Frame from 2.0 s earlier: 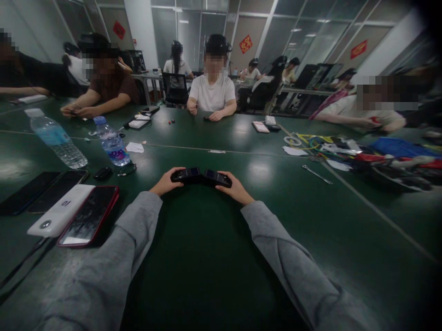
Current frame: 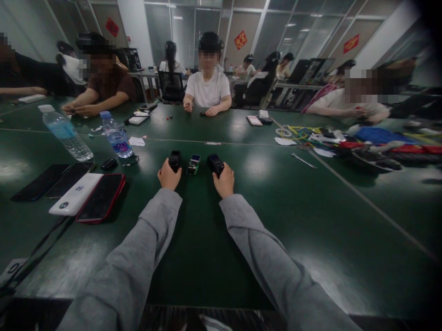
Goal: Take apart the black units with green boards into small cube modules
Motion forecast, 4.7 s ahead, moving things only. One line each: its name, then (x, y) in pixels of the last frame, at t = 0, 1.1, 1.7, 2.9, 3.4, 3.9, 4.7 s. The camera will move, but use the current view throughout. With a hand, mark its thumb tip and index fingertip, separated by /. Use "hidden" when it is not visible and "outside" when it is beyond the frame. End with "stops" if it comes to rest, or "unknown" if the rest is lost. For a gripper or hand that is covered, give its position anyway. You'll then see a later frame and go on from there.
black device casing: (216, 165) (215, 164) (214, 164) (218, 163) (217, 162) (210, 163) (207, 163)
left hand: (181, 168)/(169, 157) (177, 162)/(178, 158) (179, 164)/(179, 160) (194, 171)/(196, 166) (190, 171)/(194, 164) (192, 169)/(193, 162) (197, 174)/(201, 167)
right hand: (215, 173)/(223, 162) (214, 172)/(224, 160) (215, 172)/(219, 161) (218, 172)/(224, 161) (217, 172)/(223, 160) (208, 173)/(211, 161) (207, 173)/(209, 161)

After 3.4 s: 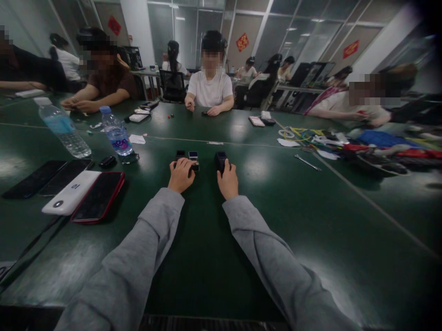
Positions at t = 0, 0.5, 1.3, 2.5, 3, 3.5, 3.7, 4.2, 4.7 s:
black device casing: (221, 162) (213, 162) (210, 162) (225, 159) stops
left hand: (193, 171)/(197, 163) (195, 168)/(196, 161) (200, 174)/(204, 166) (186, 161)/(188, 159) (193, 165)/(196, 164) (177, 156)/(179, 155) (168, 156)/(170, 154) (174, 157)/(175, 156) (178, 158)/(176, 153)
right hand: (220, 171)/(227, 160) (212, 173)/(215, 160) (210, 173)/(213, 160) (214, 171)/(213, 165) (213, 172)/(210, 166) (225, 166)/(227, 157) (225, 167)/(229, 158) (222, 169)/(227, 159) (221, 170)/(226, 160)

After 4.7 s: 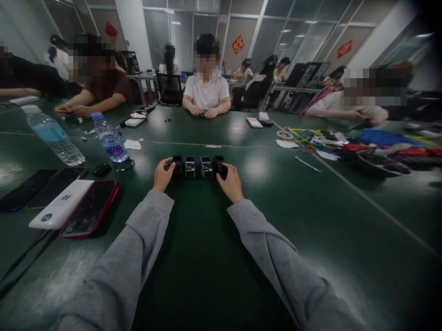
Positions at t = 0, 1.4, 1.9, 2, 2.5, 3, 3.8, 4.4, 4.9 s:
left hand: (174, 164)/(172, 159) (174, 164)/(174, 158) (174, 164)/(174, 159) (174, 164)/(174, 158) (173, 164)/(175, 159) (173, 164)/(175, 160) (162, 160)/(163, 153) (163, 170)/(163, 163) (163, 170)/(163, 163)
right hand: (219, 175)/(224, 164) (218, 175)/(223, 164) (219, 175)/(223, 164) (219, 175)/(223, 164) (219, 174)/(223, 164) (219, 175)/(224, 164) (219, 174)/(223, 164) (219, 173)/(225, 164) (230, 168)/(232, 166)

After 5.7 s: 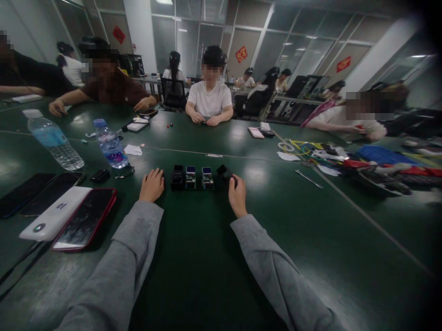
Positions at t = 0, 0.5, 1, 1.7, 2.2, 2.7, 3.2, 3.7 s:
right hand: (233, 178)/(233, 175) (231, 177)/(233, 176) (224, 183)/(232, 174) (221, 183)/(231, 174) stops

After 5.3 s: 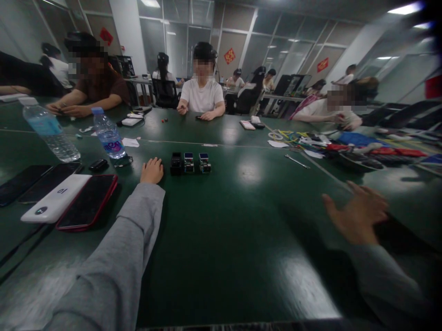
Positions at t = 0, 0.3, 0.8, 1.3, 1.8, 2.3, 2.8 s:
right hand: (327, 196)/(352, 179) (205, 174)/(209, 161) (206, 169)/(210, 164) (210, 165)/(212, 164) (213, 164)/(212, 166) (208, 166)/(210, 161) (207, 164)/(210, 160)

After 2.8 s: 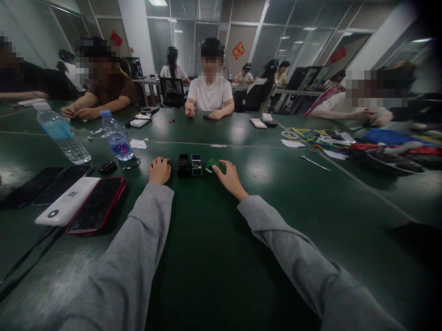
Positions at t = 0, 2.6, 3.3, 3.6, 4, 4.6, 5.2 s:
black device casing: (421, 243) hidden (204, 215) stops
green circuit board with screen: (196, 165) (196, 165) (196, 165) (196, 165) (196, 165) (204, 170) (221, 171)
green circuit board with screen: (214, 166) hidden (201, 215) (205, 213) stops

